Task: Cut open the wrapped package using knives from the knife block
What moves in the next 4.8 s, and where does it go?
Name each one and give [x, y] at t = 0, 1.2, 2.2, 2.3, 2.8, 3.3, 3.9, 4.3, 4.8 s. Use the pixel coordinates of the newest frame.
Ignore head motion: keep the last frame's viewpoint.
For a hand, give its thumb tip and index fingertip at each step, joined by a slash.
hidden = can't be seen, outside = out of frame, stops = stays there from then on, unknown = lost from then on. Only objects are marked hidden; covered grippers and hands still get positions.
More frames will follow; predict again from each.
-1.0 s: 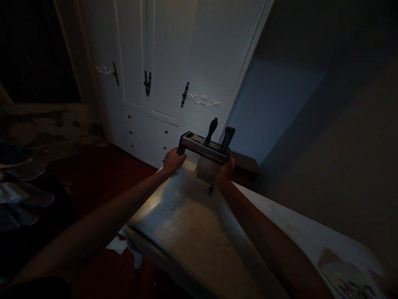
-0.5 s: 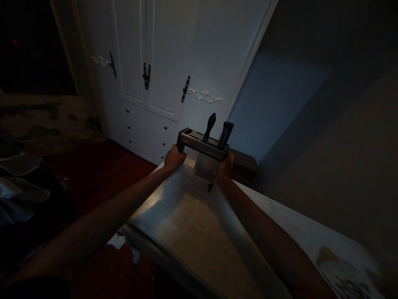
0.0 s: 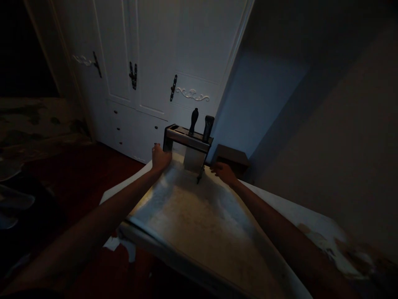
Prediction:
patterned cloth bundle: [345, 257] [374, 283] [301, 230] [303, 232] [294, 245] [284, 230] [279, 233] [278, 231] [278, 225]
left hand: [169, 153]/[160, 145] [248, 209]/[248, 211] [249, 220]/[249, 208] [256, 229]/[254, 203] [251, 223]/[254, 199] [245, 212]/[244, 198] [246, 217]/[248, 205] [247, 217]/[246, 200] [235, 205]/[239, 196]
right hand: [217, 171]/[212, 171] [342, 255]/[344, 255] [265, 208]/[266, 209] [265, 206]/[266, 209] [263, 218]/[258, 222] [260, 234]/[261, 200] [257, 229]/[251, 210] [260, 224]/[255, 215] [263, 218]/[257, 210]

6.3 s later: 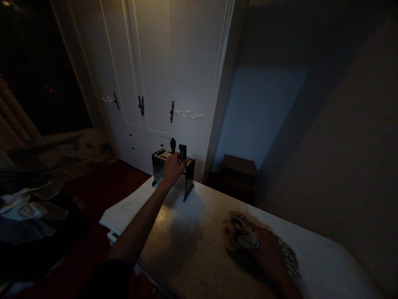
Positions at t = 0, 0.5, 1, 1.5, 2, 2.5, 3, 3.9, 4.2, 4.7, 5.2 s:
black-handled cleaver: [182, 164] [182, 156] [189, 134] [234, 182] [235, 193] [257, 214] [255, 220] [250, 221] [249, 222] [241, 214] hidden
patterned cloth bundle: [252, 242] [251, 240] [252, 241] [254, 239] [267, 228] [274, 235] [270, 240] [270, 242] [275, 246] [273, 245] [270, 244]
left hand: [187, 160]/[184, 160] [189, 144]/[184, 144] [200, 119]/[191, 117] [244, 166]/[235, 164] [231, 187]/[226, 189] [237, 210]/[234, 206] [224, 209]/[234, 218] [235, 237]/[228, 239] [232, 237]/[226, 240] [230, 229]/[225, 231] unknown
right hand: [248, 240]/[246, 225] [248, 240]/[245, 225] [247, 240]/[246, 224] [250, 238]/[250, 224] [272, 227]/[273, 221] [289, 229]/[272, 223] [287, 230]/[274, 224] [286, 228]/[271, 225] [292, 230]/[283, 224] unknown

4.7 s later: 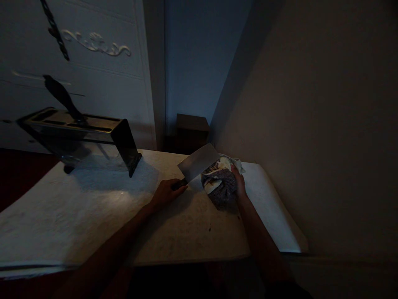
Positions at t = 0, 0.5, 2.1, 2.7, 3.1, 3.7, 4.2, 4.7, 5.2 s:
patterned cloth bundle: [221, 183] [219, 183] [204, 194] [200, 194] [208, 185] [216, 184] [207, 196] [204, 203] [207, 198]

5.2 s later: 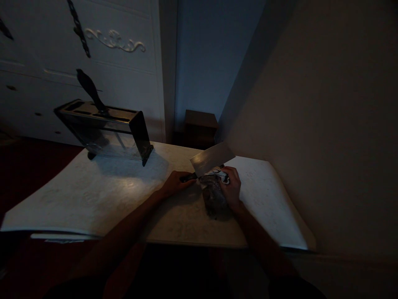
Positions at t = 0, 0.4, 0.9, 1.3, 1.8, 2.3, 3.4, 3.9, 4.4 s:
black-handled cleaver: [208, 161] [208, 163] [210, 168] [212, 172] [211, 171] [208, 166] [205, 158] [209, 161] [205, 158]
patterned cloth bundle: [215, 189] [227, 183] [237, 183] [239, 184] [235, 187] [232, 186] [213, 201] [212, 205] [210, 206]
left hand: [195, 181]/[194, 181] [195, 181]/[193, 182] [195, 184]/[194, 185] [195, 187]/[187, 191] [195, 186]/[194, 185] [195, 182]/[193, 181] [194, 178]/[191, 175] stops
right hand: [219, 176]/[219, 171] [237, 166]/[240, 165] [253, 163]/[252, 165] [253, 162]/[252, 164] [240, 163]/[239, 159] [237, 165]/[236, 160] [212, 179]/[207, 170] [205, 183]/[198, 173] [205, 185]/[197, 175]

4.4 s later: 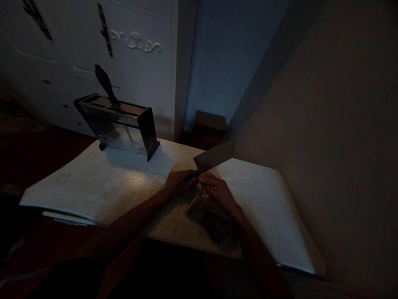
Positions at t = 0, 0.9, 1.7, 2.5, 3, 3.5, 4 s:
black-handled cleaver: [209, 159] [213, 155] [220, 162] [203, 148] [210, 157] [209, 164] [207, 169]
patterned cloth bundle: [209, 208] [208, 207] [208, 209] [210, 202] [207, 203] [209, 202] [216, 197]
left hand: [195, 179]/[194, 174] [198, 176]/[195, 176] [201, 178]/[204, 177] [186, 162]/[192, 168] [191, 166]/[196, 175] [189, 166]/[191, 177] [186, 167]/[188, 179]
right hand: [206, 186]/[199, 176] [212, 185]/[210, 176] [207, 186]/[204, 174] [218, 174]/[217, 176] [217, 174]/[216, 171] [222, 173]/[221, 173] [233, 172]/[233, 172]

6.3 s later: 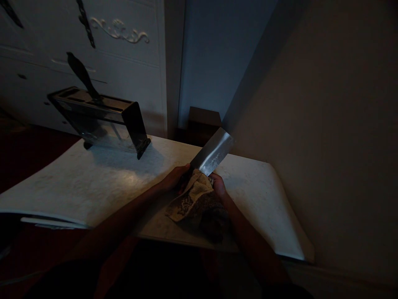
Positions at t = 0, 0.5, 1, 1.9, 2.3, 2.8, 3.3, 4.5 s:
black-handled cleaver: [209, 154] [203, 148] [197, 146] [200, 146] [204, 149] [197, 146] hidden [213, 155]
patterned cloth bundle: [199, 200] [200, 200] [202, 194] [191, 206] [189, 209] [190, 208] [190, 207] [194, 211]
left hand: [190, 163]/[190, 180] [185, 158]/[186, 174] [182, 157]/[184, 171] [185, 160]/[188, 173] [188, 164]/[189, 174] [186, 160]/[189, 170] unknown

